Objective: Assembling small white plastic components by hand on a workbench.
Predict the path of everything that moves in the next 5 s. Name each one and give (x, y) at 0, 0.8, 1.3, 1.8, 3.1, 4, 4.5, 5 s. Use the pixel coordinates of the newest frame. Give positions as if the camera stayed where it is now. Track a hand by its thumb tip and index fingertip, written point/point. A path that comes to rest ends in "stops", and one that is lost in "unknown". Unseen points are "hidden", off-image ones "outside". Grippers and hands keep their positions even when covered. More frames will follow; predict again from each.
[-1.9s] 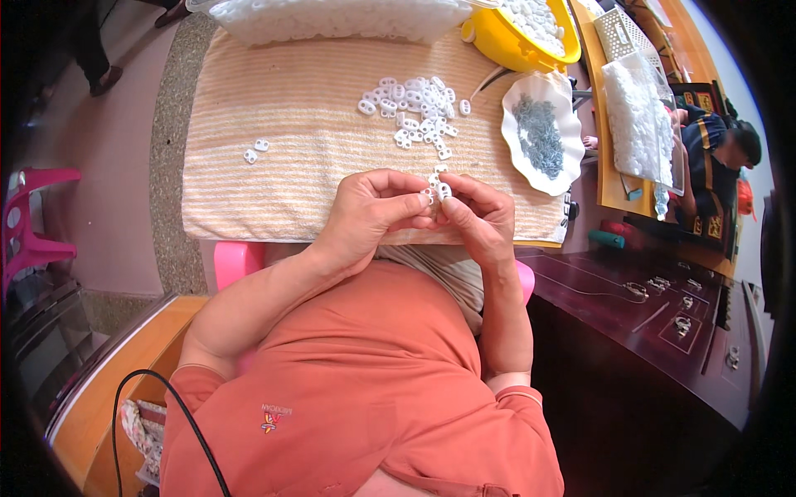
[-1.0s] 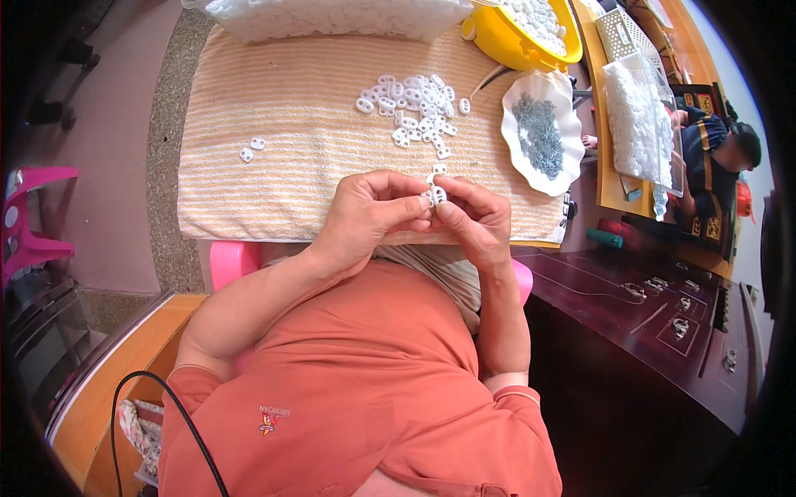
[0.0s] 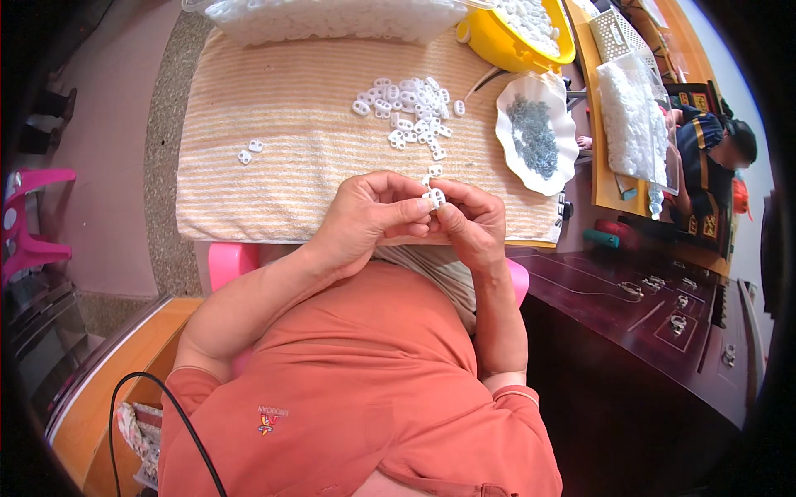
small white plastic insert: (430, 199) (434, 215) (456, 204) hidden hidden hidden hidden hidden
white oval plastic shell: (437, 198) (437, 214) (459, 203) hidden hidden hidden hidden hidden
left hand: (423, 202)/(426, 196) (431, 216)/(427, 216) (433, 214)/(432, 212) (432, 208)/(430, 207) (422, 193)/(423, 193) (410, 177)/(419, 177) (414, 181)/(416, 178) (415, 181)/(418, 179)
right hand: (440, 209)/(433, 183) (439, 228)/(435, 201) (461, 209)/(461, 199) (534, 126)/(528, 121) (452, 140)/(453, 129) (473, 190)/(479, 171) (477, 169)/(478, 159) (480, 172)/(484, 169)

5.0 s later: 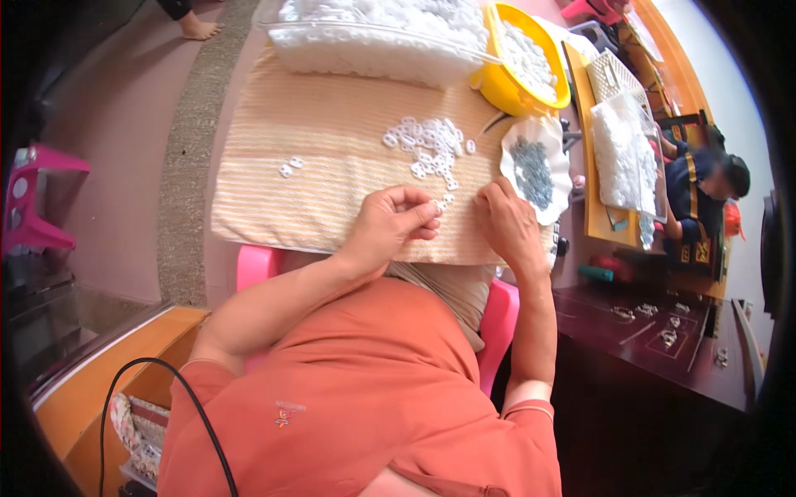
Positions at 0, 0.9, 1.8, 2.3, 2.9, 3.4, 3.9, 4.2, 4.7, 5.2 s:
small white plastic insert: (439, 206) (450, 228) (451, 228) (447, 221) (447, 227) stops
left hand: (432, 206)/(434, 205) (446, 225)/(445, 223) (446, 227)/(446, 224) (439, 220)/(444, 214) (441, 227)/(443, 219) unknown
right hand: (486, 203)/(489, 200) (464, 232)/(466, 230) (458, 233)/(457, 229) (459, 224)/(454, 221) (456, 226)/(453, 223) stops

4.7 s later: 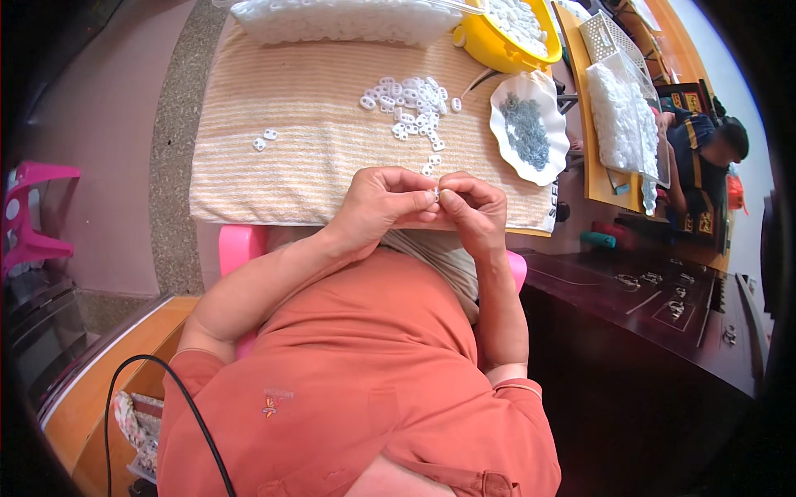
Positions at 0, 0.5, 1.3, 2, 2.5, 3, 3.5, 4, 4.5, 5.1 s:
small white plastic insert: (435, 194) (435, 194) (429, 183) (428, 181) (429, 175) (429, 176) (429, 176) (429, 180) stops
white oval plastic shell: (456, 104) (456, 104) (456, 104) (456, 111) (466, 155) (462, 161) (457, 167) (452, 174) (445, 180) (442, 183)
left hand: (430, 194)/(435, 188) (429, 193)/(433, 189) (422, 182)/(425, 177) (422, 180)/(424, 173) (422, 176)/(424, 171) unknown
right hand: (445, 195)/(441, 189) (445, 196)/(441, 188) (463, 123)/(463, 112) (462, 119)/(465, 108) (476, 165)/(468, 154) (462, 155)/(459, 145) (456, 174)/(457, 160) (452, 185)/(449, 163) (446, 192)/(442, 168) (445, 194)/(438, 172)

